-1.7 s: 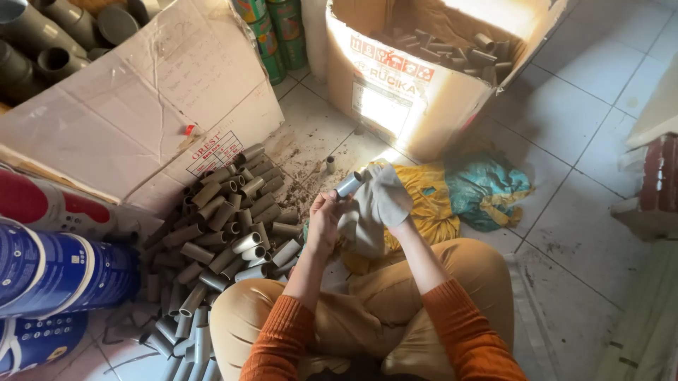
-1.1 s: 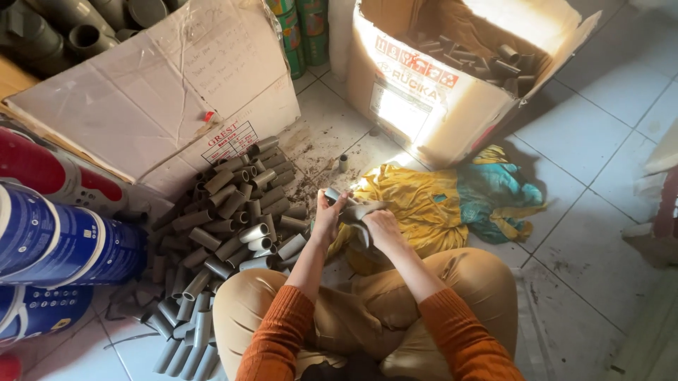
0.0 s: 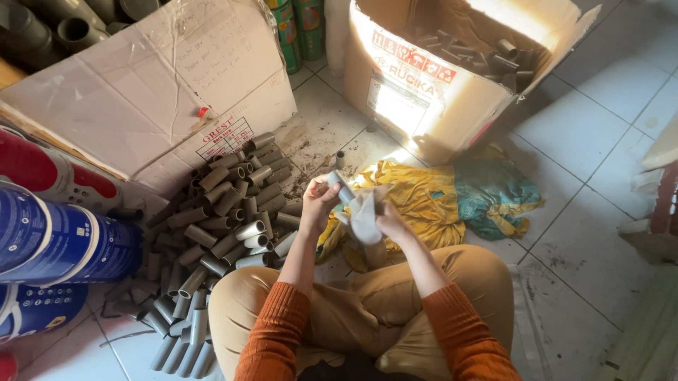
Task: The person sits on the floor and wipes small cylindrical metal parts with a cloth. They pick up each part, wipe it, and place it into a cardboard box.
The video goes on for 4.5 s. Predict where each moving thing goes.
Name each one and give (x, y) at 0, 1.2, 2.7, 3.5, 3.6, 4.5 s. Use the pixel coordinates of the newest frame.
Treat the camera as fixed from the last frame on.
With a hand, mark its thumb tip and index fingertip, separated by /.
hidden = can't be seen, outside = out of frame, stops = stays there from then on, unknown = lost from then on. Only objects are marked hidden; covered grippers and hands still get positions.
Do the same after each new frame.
light grey wiping cloth: (366, 220) (375, 204) (382, 210) (386, 200) stops
short grey pipe coupling: (341, 187) (355, 194) (370, 202) (361, 190) (364, 192) (367, 195)
left hand: (341, 182)/(332, 176) (362, 191)/(365, 201) (383, 212)/(374, 206) (370, 204)/(358, 189) (380, 211)/(367, 191) (379, 214)/(364, 192)
right hand: (359, 221)/(353, 208) (366, 183)/(369, 183) (389, 174)/(386, 186) (380, 194)/(386, 198) (383, 202)/(385, 195) (377, 189)/(385, 186)

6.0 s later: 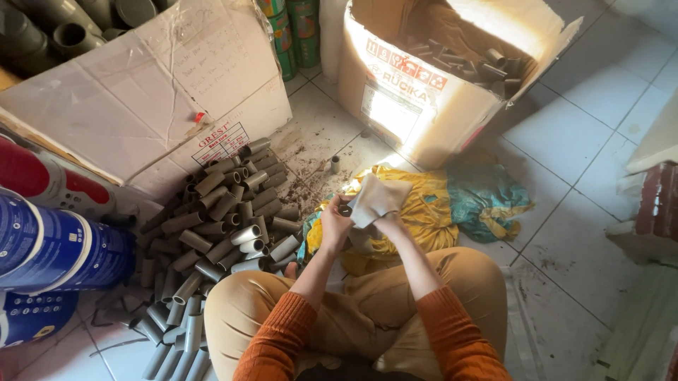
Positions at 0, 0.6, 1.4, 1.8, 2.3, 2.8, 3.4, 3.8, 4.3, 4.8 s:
light grey wiping cloth: (377, 201) (378, 206) (384, 200) (382, 202) (387, 205) (375, 206) (376, 208) (401, 196) (381, 205) (385, 210)
short grey pipe coupling: (350, 206) (354, 204) (364, 204) (362, 192) (367, 211) (359, 194) (347, 207) (363, 194) (362, 199) (364, 221)
left hand: (368, 214)/(354, 200) (369, 214)/(357, 197) (372, 213)/(362, 197) (366, 212)/(357, 189) (377, 225)/(370, 198) (361, 216)/(360, 195) (363, 218)/(364, 201) (367, 209)/(354, 192) (374, 209)/(362, 190) (381, 230)/(379, 214)
right hand: (358, 204)/(370, 202) (377, 186)/(381, 183) (386, 186)/(393, 180) (373, 194)/(377, 184) (379, 189)/(383, 191) (377, 182)/(392, 179) (376, 191)/(381, 193) (400, 181)/(405, 178) (370, 206)/(375, 193) (386, 188)/(386, 194)

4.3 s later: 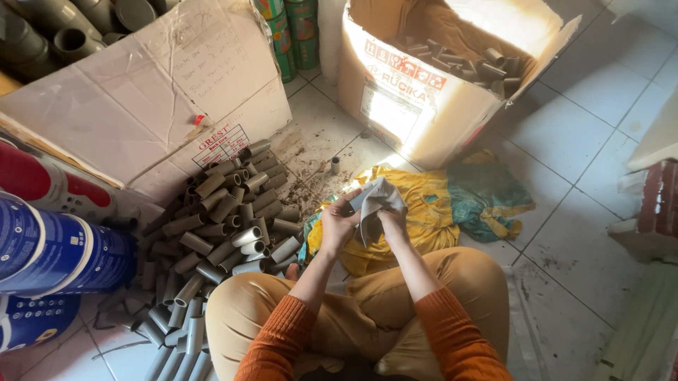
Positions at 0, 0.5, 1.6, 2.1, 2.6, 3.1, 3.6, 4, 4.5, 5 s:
light grey wiping cloth: (379, 204) (383, 209) (366, 216) (363, 218) (367, 213) (364, 214) (367, 212) (372, 211) stops
short grey pipe coupling: (360, 198) (362, 220) (336, 198) (341, 204) (344, 207) (345, 211) (345, 212) (351, 211) (347, 210) (356, 214)
left hand: (372, 208)/(360, 189) (380, 229)/(378, 213) (325, 184)/(332, 170) (332, 191)/(342, 184) (341, 198)/(352, 193) (342, 202)/(353, 197) (344, 198)/(352, 188) (348, 201)/(353, 191) (342, 195)/(353, 192) (351, 205)/(358, 198)
right hand: (369, 205)/(374, 192) (385, 187)/(385, 193) (348, 215)/(353, 203) (345, 219)/(348, 207) (348, 213)/(355, 201) (344, 214)/(351, 201) (357, 211)/(361, 198) (350, 208)/(356, 196) (358, 217)/(359, 201) (362, 204)/(364, 193)

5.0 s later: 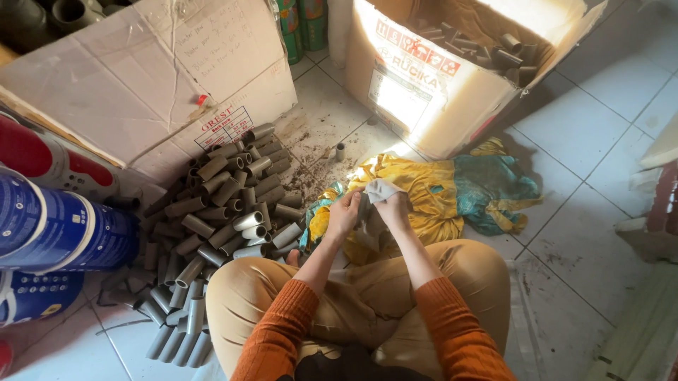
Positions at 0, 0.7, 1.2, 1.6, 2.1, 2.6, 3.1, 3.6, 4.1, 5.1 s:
light grey wiping cloth: (379, 199) (380, 188) (383, 192) (383, 197) (383, 190) (392, 197) (371, 199) (393, 196) (379, 206) (415, 171)
short grey pipe coupling: (362, 204) (355, 202) (354, 201) (363, 202) (358, 205) (359, 203) (359, 185) (377, 187) (359, 188) hidden
left hand: (358, 195)/(365, 188) (354, 185)/(362, 190) (347, 185)/(359, 186) (355, 188)/(363, 190) (354, 189)/(362, 193) (350, 183)/(362, 180) (356, 188)/(364, 179) (364, 190)/(366, 196) (342, 181)/(345, 181) (279, 165)/(278, 160)
right hand: (369, 194)/(371, 183) (368, 200)/(371, 189) (370, 192)/(380, 177) (373, 185)/(375, 180) (355, 205)/(364, 195) (402, 164)/(385, 171) (365, 193)/(364, 186) (394, 166)/(390, 165) (373, 200)/(372, 190) (428, 138)/(444, 131)

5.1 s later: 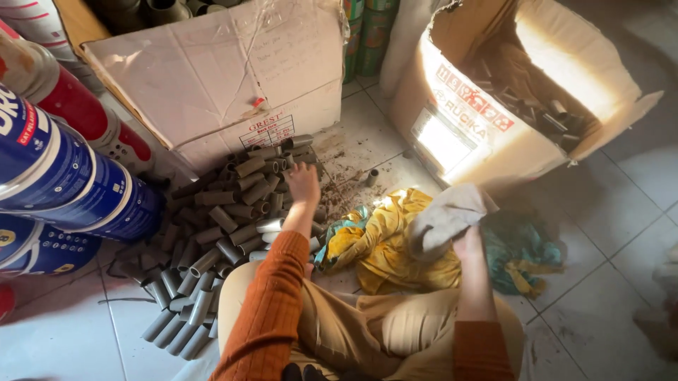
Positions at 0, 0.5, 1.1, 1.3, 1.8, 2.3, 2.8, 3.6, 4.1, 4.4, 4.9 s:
light grey wiping cloth: (450, 217) (447, 213) (445, 235) (451, 242) stops
short grey pipe coupling: hidden (270, 164) (337, 189) (336, 197) (340, 204) (375, 219) (366, 221) (365, 214) (365, 217) (373, 223) (362, 207)
yellow and teal rag: (418, 249) (418, 249) (418, 249) (418, 249) (431, 249) (432, 247) (434, 248) (430, 247) stops
left hand: (313, 180)/(312, 175) (294, 169)/(289, 171) (349, 197)/(342, 198) (346, 201)/(339, 201) (350, 205)/(344, 205) (379, 222)/(377, 218) (369, 217)/(367, 218) (368, 212)/(355, 203) (359, 215)/(368, 212) (369, 225)/(373, 223) (361, 203)/(355, 203)
right hand: (469, 188)/(484, 184) (468, 197)/(471, 193) (452, 230)/(460, 234) (365, 248)/(369, 245) (400, 217)/(399, 216) (391, 215)/(384, 218) (376, 220)/(375, 213) (379, 221)/(385, 213) (372, 241)/(370, 223) (369, 240)/(371, 231) (370, 236)/(368, 226)

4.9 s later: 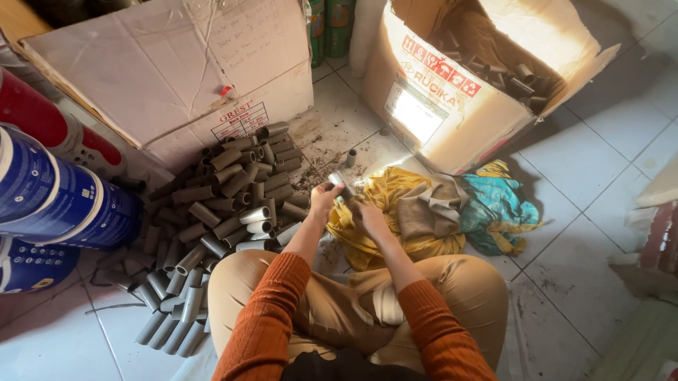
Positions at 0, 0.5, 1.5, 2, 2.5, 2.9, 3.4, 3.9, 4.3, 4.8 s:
short grey pipe coupling: (341, 185) (350, 193) (346, 188) (326, 173) (330, 187) (345, 196) (365, 208) (387, 221) stops
short grey pipe coupling: hidden hidden hidden hidden hidden hidden hidden (320, 179) (310, 166) (329, 172)
yellow and teal rag: (408, 216) (409, 215) (408, 216) (410, 215) (393, 222) (397, 216) stops
left hand: (341, 183)/(335, 184) (348, 203)/(354, 192) (357, 195)/(356, 179) (324, 170)/(310, 170) (344, 193)/(340, 188) (299, 199)/(300, 197) (292, 193)/(293, 192) (329, 189)/(329, 172) (302, 165)/(293, 164) (319, 173)/(318, 179)
right hand: (353, 214)/(350, 205) (358, 217)/(355, 201) (349, 198)/(356, 183) (355, 212)/(353, 197) (386, 181)/(400, 176) (362, 213)/(372, 205) (361, 198)/(368, 193) (333, 193)/(337, 186) (338, 185)/(339, 187) (344, 154)/(348, 152)

